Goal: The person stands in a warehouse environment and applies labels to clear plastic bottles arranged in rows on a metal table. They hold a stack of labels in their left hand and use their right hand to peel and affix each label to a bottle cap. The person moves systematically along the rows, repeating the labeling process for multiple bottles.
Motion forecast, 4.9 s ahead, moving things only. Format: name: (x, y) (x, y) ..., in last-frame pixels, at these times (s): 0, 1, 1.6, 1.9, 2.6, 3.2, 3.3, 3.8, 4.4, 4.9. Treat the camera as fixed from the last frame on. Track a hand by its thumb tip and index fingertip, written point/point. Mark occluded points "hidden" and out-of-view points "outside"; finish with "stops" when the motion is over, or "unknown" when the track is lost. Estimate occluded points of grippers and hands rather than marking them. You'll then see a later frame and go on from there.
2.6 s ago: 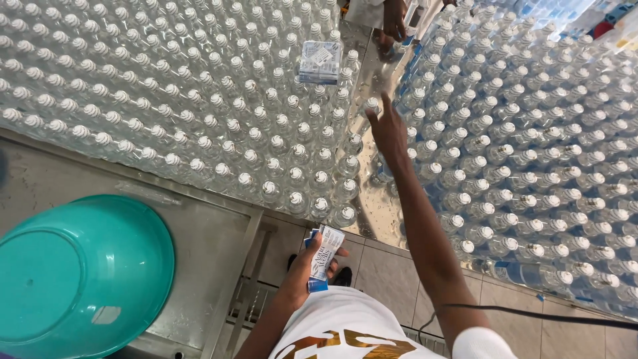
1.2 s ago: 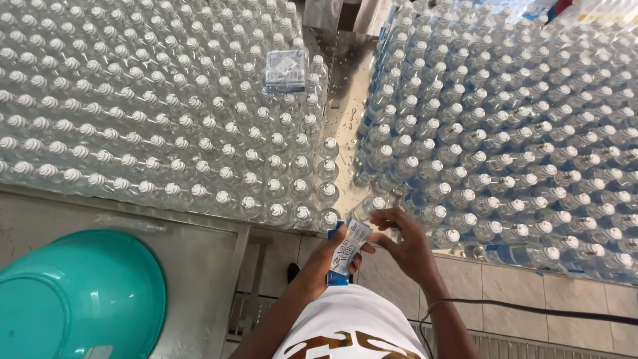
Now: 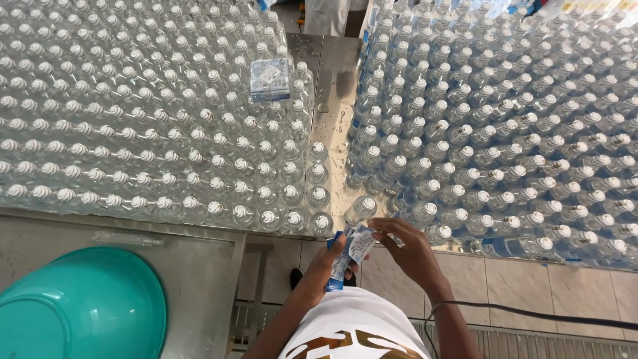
stack of blue and white labels: (340, 259) (322, 249) (320, 250) (318, 250) (320, 246) (319, 247) (318, 247) (314, 250) (315, 251) (297, 249)
clear bottle with white cap: (361, 209) (361, 209) (361, 209) (361, 209) (361, 209) (363, 209) (363, 209) (364, 209) (361, 206) (399, 189)
blue and white label sleeve: (361, 242) (376, 204) (371, 204) (364, 205) (367, 205) (360, 211) (359, 213) (358, 213) (358, 210) (394, 194)
left hand: (343, 236)/(364, 247) (315, 230)/(339, 238) (312, 232)/(332, 229) (308, 233)/(330, 231) (310, 230)/(330, 227) (308, 230)/(329, 230) (307, 229)/(331, 237) (303, 233)/(327, 242) (304, 234)/(326, 234) (285, 234)/(308, 231)
right hand: (377, 237)/(371, 223) (379, 196)/(378, 188) (379, 193)/(378, 187) (374, 196)/(369, 188) (379, 212)/(378, 197) (364, 219)/(381, 190) (359, 219)/(379, 190) (351, 225)/(367, 206) (364, 215)/(370, 187) (348, 223)/(352, 202)

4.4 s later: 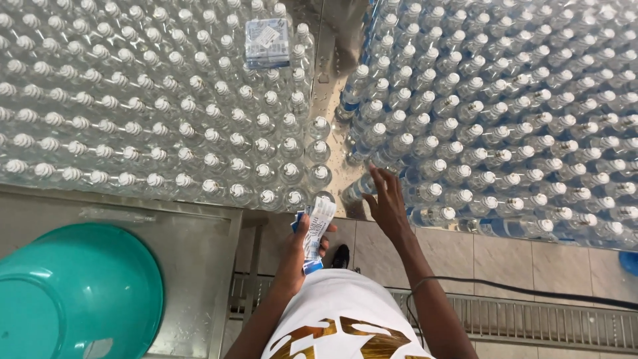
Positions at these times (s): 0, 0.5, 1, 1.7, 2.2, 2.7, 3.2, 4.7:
stack of blue and white labels: (316, 233) (298, 231) (314, 239) (343, 242) (328, 240) (321, 236) (324, 234) (300, 198)
clear bottle with white cap: (363, 186) (403, 170) stops
clear bottle with white cap: (323, 198) (323, 198) (342, 198) (357, 189) stops
blue and white label sleeve: (359, 189) (397, 174) (397, 174) (397, 174) hidden hidden hidden hidden
blue and white label sleeve: hidden hidden hidden (356, 219) (370, 198) (367, 184) (361, 185) (359, 191)
left hand: (305, 216)/(327, 215) (285, 217)/(308, 212) (302, 221)/(327, 219) (349, 218)/(363, 227) (324, 220)/(344, 222) (317, 218)/(335, 217) (323, 210)/(342, 221) (291, 174)/(309, 188)
right hand: (365, 194)/(373, 167) (348, 203)/(353, 182) (331, 210)/(349, 185) (362, 222)/(365, 202) (385, 195)/(382, 185) (385, 185)/(385, 173) (370, 194)/(374, 177) (359, 198)/(384, 160)

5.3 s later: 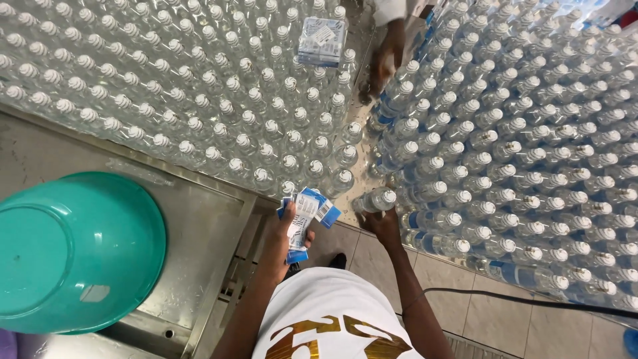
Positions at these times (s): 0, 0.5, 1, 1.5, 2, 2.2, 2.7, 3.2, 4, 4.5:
stack of blue and white labels: (302, 224) (296, 225) (288, 230) (301, 248) (316, 247) (325, 253) (309, 253) (307, 251) (302, 240) (305, 233)
clear bottle with white cap: (376, 201) (374, 203) (392, 181) (405, 178) stops
clear bottle with white cap: (341, 182) (341, 182) (341, 182) (344, 186) (371, 198) stops
blue and white label sleeve: (371, 203) (369, 205) (386, 184) (397, 182) (397, 182) (397, 182) (397, 182) (397, 182) hidden hidden
blue and white label sleeve: (322, 207) (317, 209) (309, 215) (330, 234) (348, 235) (359, 242) (383, 218) (400, 210) (385, 191) (384, 190)
left hand: (291, 203)/(311, 214) (285, 204)/(305, 211) (276, 213)/(298, 216) (292, 227)/(319, 237) (311, 224)/(333, 228) (323, 228)/(343, 233) (302, 230)/(326, 225) (301, 229)/(325, 224) (295, 216)/(319, 212) (299, 209)/(319, 204)
right hand: (355, 212)/(378, 193) (368, 209)/(396, 186) (381, 185)/(389, 167) (334, 198)/(356, 175) (354, 252)/(371, 233) (359, 248)/(363, 236) (389, 225)/(396, 212) (411, 218)/(422, 204) (393, 187)/(399, 175) (399, 194)/(395, 183)

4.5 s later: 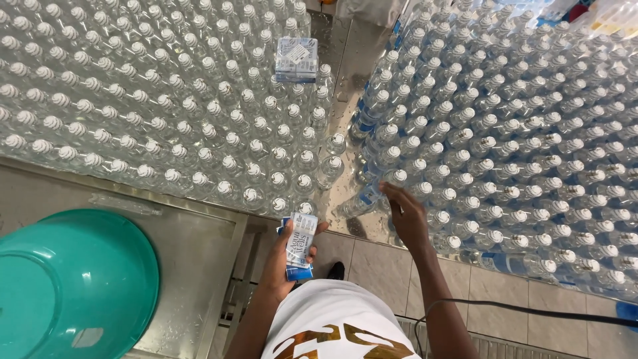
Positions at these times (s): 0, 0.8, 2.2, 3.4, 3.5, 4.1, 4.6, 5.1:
stack of blue and white labels: (300, 246) (307, 246) (308, 248) (300, 248) (304, 248) (314, 249) (303, 254) (308, 256)
clear bottle with white cap: (363, 201) (363, 201) (359, 207) (359, 204) (359, 206) (423, 219) (408, 214) (408, 214)
clear bottle with white cap: (331, 170) (331, 170) (331, 170) (331, 170) (331, 170) (331, 170) (331, 168) (351, 201)
blue and white label sleeve: (372, 195) (374, 195) (357, 208) (356, 206) (356, 208) (381, 213) (402, 218) (402, 218)
left hand: (291, 223)/(311, 216) (299, 223)/(319, 217) (297, 223)/(322, 224) (293, 225)/(315, 222) (296, 225)/(319, 223) (308, 225)/(333, 230) (295, 231)/(320, 233) (302, 234)/(326, 235)
right hand: (387, 198)/(382, 187) (388, 195)/(385, 183) (355, 215)/(377, 180) (354, 217)/(383, 190) (352, 214)/(375, 188) (397, 223)/(417, 198) (324, 189)/(347, 161) (342, 209)/(364, 186)

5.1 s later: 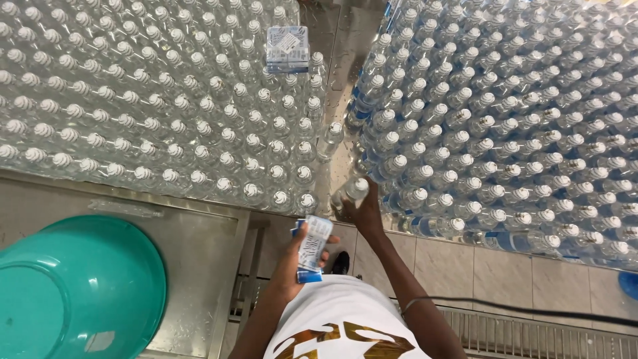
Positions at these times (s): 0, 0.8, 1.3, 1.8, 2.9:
stack of blue and white labels: (313, 248) (338, 254) (331, 248) (323, 237) (308, 234)
blue and white label sleeve: hidden (351, 238) (351, 218) (375, 201) (352, 198)
left hand: (305, 227)/(329, 226) (341, 228)/(360, 239) (328, 228)/(349, 224) (317, 225)/(336, 219) (302, 218)/(323, 225)
right hand: (344, 200)/(364, 175) (364, 230)/(364, 214) (376, 214)/(370, 204) (383, 194)/(378, 184) (356, 207)/(376, 181)

